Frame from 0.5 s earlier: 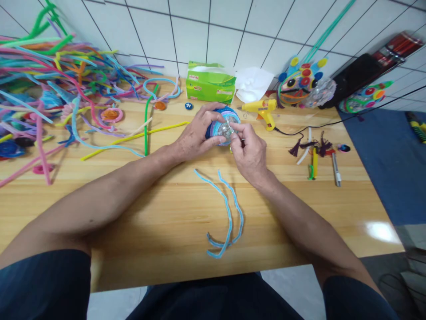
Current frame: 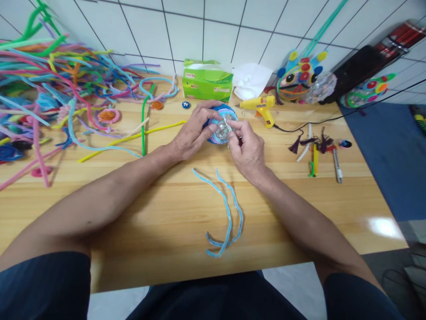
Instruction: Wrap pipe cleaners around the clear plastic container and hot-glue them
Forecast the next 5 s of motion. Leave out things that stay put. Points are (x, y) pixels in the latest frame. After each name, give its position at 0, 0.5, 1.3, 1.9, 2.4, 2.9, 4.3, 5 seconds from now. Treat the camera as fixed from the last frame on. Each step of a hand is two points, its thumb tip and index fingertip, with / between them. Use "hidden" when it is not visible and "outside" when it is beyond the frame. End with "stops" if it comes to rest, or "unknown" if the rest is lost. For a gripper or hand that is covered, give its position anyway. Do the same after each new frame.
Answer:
small metal scissors: (229, 126) (229, 126) (229, 126) (228, 126) (229, 126) (253, 118) (249, 123) (241, 114)
right hand: (229, 133)/(224, 124) (229, 132)/(224, 124) (229, 132)/(223, 123) (228, 132)/(224, 124) (229, 132)/(224, 123) (251, 123)/(246, 117) (250, 125)/(251, 131) (236, 115)/(239, 119)

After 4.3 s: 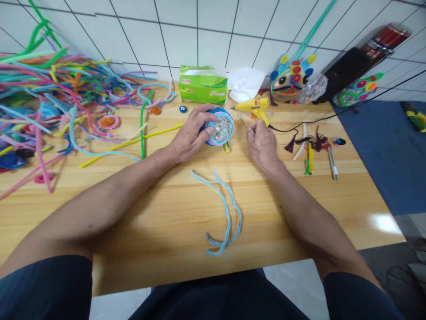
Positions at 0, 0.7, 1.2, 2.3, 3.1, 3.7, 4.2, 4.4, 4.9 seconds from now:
small metal scissors: (245, 124) (228, 115) (226, 118) (229, 120) (228, 122) stops
right hand: (245, 127)/(247, 132) (231, 118)/(235, 121) (231, 120)/(232, 123) (230, 122)/(231, 123) (229, 125)/(231, 126) (227, 128)/(231, 124) (225, 127)/(231, 124) stops

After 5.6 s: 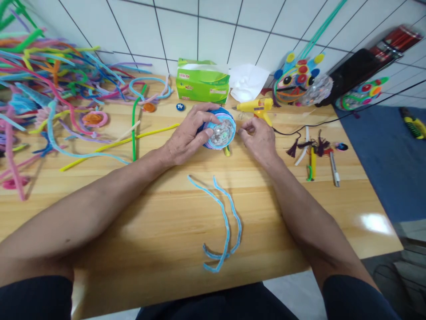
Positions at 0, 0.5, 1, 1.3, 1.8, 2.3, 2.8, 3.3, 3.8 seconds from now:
small metal scissors: (244, 129) (254, 141) stops
left hand: (212, 135)/(219, 123) (212, 134)/(219, 124) (211, 133)/(220, 124) (211, 134)/(219, 125) (212, 138)/(218, 127) (212, 128)/(213, 126) (211, 131)/(210, 118) (209, 132)/(208, 116) (208, 129)/(211, 108)
right hand: (237, 128)/(242, 130) (231, 131)/(230, 122) (208, 153)/(224, 110) (207, 149)/(225, 107) (204, 149)/(222, 106) (203, 147)/(220, 107) (203, 148)/(217, 108) (203, 149)/(216, 108) (202, 151)/(220, 107)

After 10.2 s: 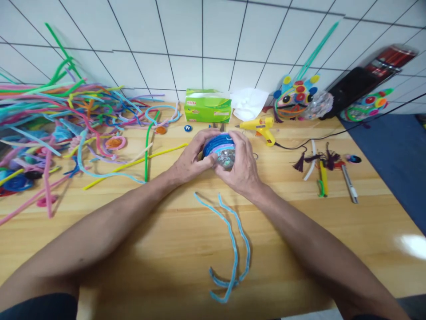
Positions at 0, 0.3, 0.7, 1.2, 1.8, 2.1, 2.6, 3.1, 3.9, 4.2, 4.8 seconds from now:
right hand: (216, 162)/(226, 131) (216, 162)/(226, 130) (217, 162)/(226, 131) (218, 162)/(226, 130) (217, 161)/(226, 131) (218, 161)/(226, 131) (219, 162)/(225, 131) (221, 155)/(226, 133) stops

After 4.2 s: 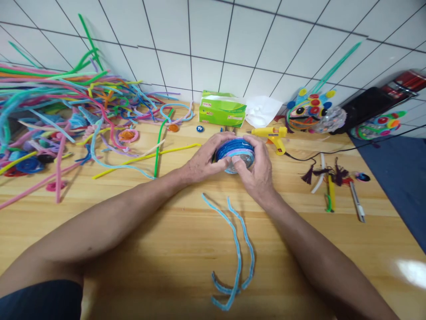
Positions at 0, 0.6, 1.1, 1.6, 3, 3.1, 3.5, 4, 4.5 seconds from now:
right hand: (231, 157)/(240, 138) (232, 156)/(243, 137) (233, 156)/(243, 136) (233, 157)/(243, 134) (236, 156)/(244, 135) (231, 163)/(245, 133) (226, 167)/(241, 135) stops

